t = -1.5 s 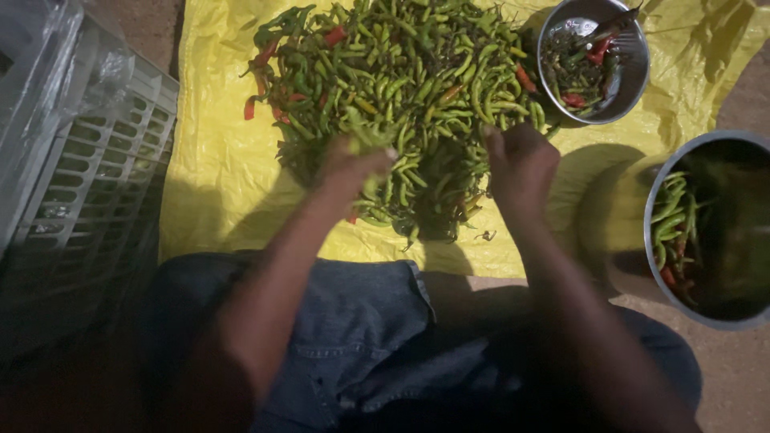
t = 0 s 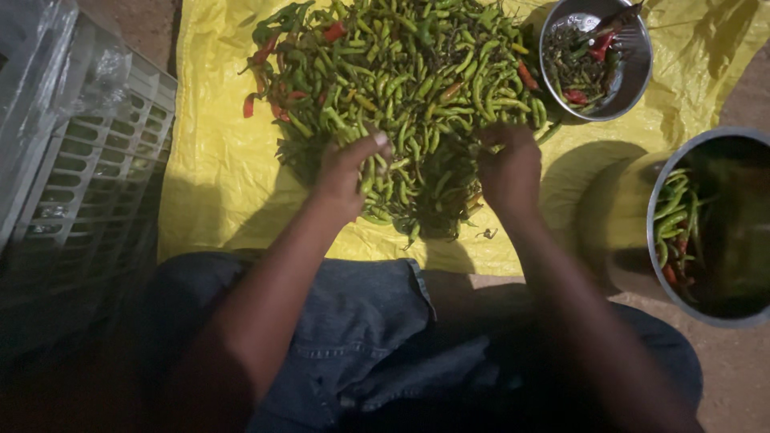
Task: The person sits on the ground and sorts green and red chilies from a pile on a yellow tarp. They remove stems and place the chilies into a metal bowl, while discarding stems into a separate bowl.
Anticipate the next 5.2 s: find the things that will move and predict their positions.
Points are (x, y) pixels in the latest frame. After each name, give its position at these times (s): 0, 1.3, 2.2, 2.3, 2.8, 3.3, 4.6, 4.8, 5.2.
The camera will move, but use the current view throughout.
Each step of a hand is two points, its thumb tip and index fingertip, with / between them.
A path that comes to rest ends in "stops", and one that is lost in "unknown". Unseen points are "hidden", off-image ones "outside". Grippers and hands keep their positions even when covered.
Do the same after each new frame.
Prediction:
bunch of light green chilies: (371, 154) (381, 166) (390, 160) (390, 161) (390, 161) (388, 162) (389, 161) (382, 155) (393, 163)
left hand: (380, 139)/(378, 135) (393, 151)/(383, 141) (414, 167)/(403, 140) (415, 171)/(408, 146) (415, 167)/(406, 147) (411, 165)/(414, 151) (423, 170)/(415, 155) (412, 160)/(402, 150) (423, 181)/(408, 154)
right hand: (483, 151)/(485, 142) (440, 179)/(432, 145) (419, 175)/(427, 161) (420, 175)/(427, 161) (421, 171)/(419, 179) (418, 176)/(418, 179) (432, 174)/(433, 183) (453, 162)/(447, 177) (431, 161)/(431, 156)

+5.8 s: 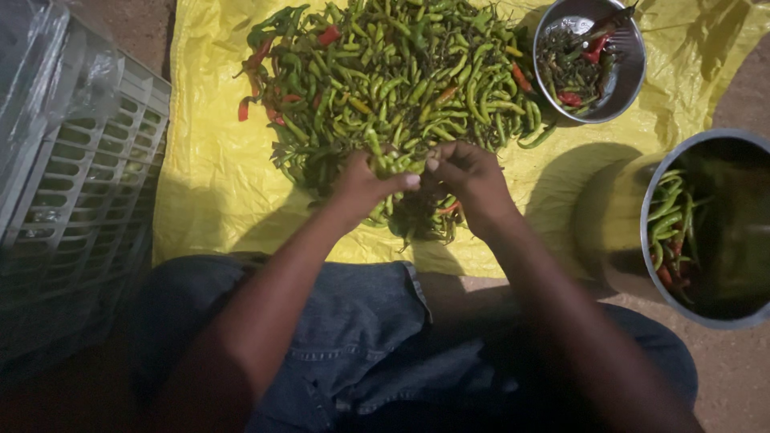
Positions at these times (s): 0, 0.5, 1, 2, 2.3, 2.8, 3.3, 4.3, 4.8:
bunch of light green chilies: (392, 167) (390, 169) (392, 173) (763, 244) (678, 212) stops
left hand: (419, 184)/(397, 155) (414, 183)/(397, 154) (411, 185)/(395, 163) outside (374, 139)/(375, 130) (355, 143)/(310, 107) (273, 122)/(267, 109) (331, 124)/(321, 89) (288, 101)/(298, 90)
right hand: (432, 162)/(429, 162) (431, 172)/(434, 167) (484, 138)/(493, 142) (447, 173)/(460, 162) (476, 149)/(495, 132) (478, 154)/(489, 149) (468, 150)/(480, 143) (454, 162)/(477, 144) (450, 164)/(476, 146)

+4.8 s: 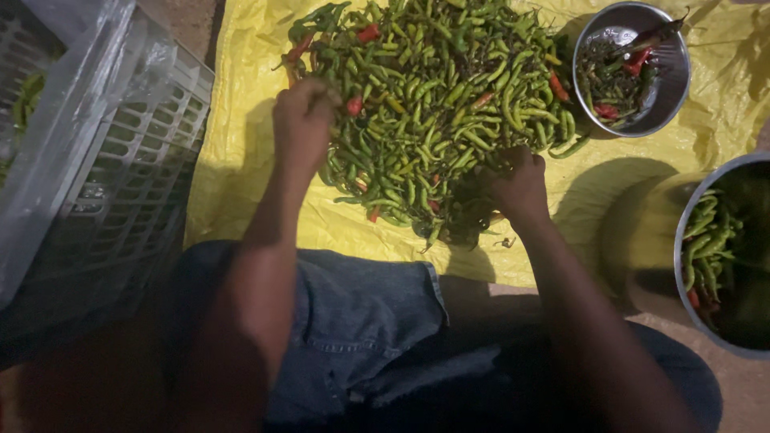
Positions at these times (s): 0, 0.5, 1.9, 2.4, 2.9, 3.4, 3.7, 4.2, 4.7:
bunch of dark green chilies: (327, 101) (351, 142) (392, 159) (414, 154) (426, 164) (381, 143) (355, 131) (285, 104) hidden
left hand: (327, 101)/(336, 90) (362, 158)/(348, 144) (404, 136)/(411, 149) (424, 160)/(447, 156) (436, 165)/(442, 170) (362, 186)/(348, 175) (366, 139)/(369, 140) (307, 103)/(289, 116) (355, 159)/(366, 146)
right hand: (479, 172)/(506, 155) (479, 171)/(504, 152) (451, 174)/(460, 150) (421, 203)/(423, 180) (448, 168)/(448, 171) (460, 161)/(465, 160) (463, 161)/(469, 162) (459, 167)/(463, 166) (455, 172)/(459, 171)

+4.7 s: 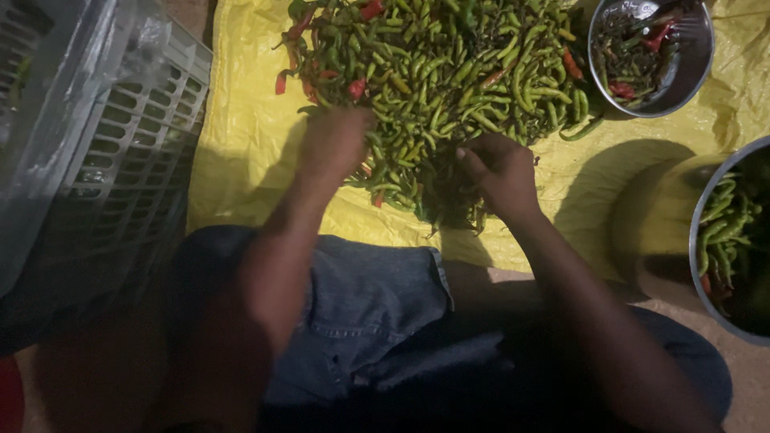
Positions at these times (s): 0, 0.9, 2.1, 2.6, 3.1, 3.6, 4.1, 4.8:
left hand: (358, 143)/(370, 129) (366, 155)/(351, 141) (439, 171)/(425, 173) (433, 176)/(427, 160) (426, 169)/(437, 155) (439, 177)/(433, 159) (438, 165)/(436, 143) (441, 171)/(458, 159)
right hand: (462, 155)/(465, 154) (430, 234)/(427, 220) (459, 155)/(463, 152) (464, 157)/(466, 158) (463, 150)/(461, 133) (453, 158)/(455, 153) (476, 136)/(484, 148) (487, 137)/(484, 127)

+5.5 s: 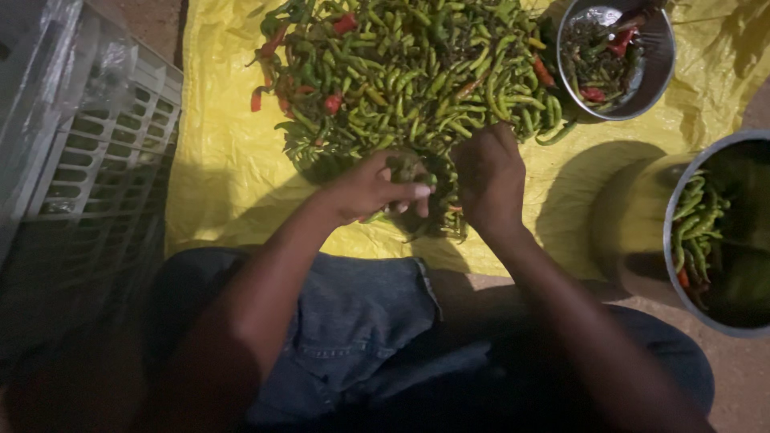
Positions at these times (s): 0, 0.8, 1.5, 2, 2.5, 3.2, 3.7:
left hand: (426, 190)/(426, 183) (420, 202)/(430, 198) (423, 185)/(430, 183) (423, 183)/(422, 194) (417, 197)/(427, 193) (414, 196)/(416, 194) (423, 199)/(427, 195)
right hand: (456, 155)/(466, 153) (428, 178)/(423, 171) (440, 164)/(441, 160) (448, 147)/(457, 158) (427, 184)/(435, 182) (426, 173)/(427, 164) (443, 165)/(449, 174)

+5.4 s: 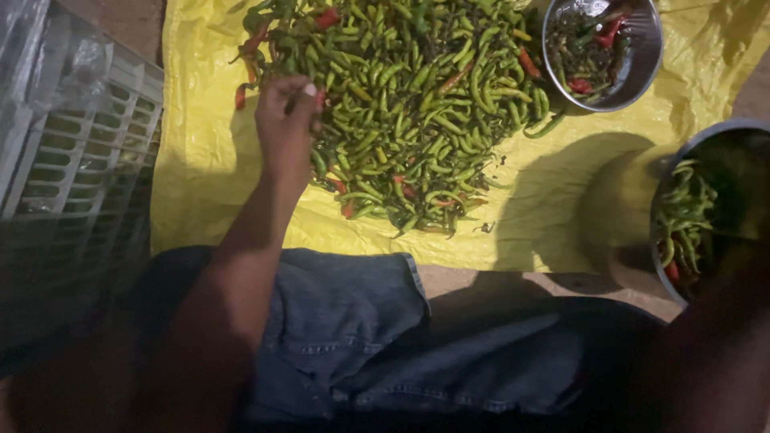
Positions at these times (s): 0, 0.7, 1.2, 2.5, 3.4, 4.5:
scooped handful of mixed green chilies: hidden (413, 138) (409, 140) (414, 85) (397, 105) (394, 107)
left hand: (314, 94)/(306, 84) (391, 187)/(378, 121) (394, 183)/(370, 121) (366, 139)/(384, 109) (359, 117)/(345, 107) (391, 141)/(381, 127)

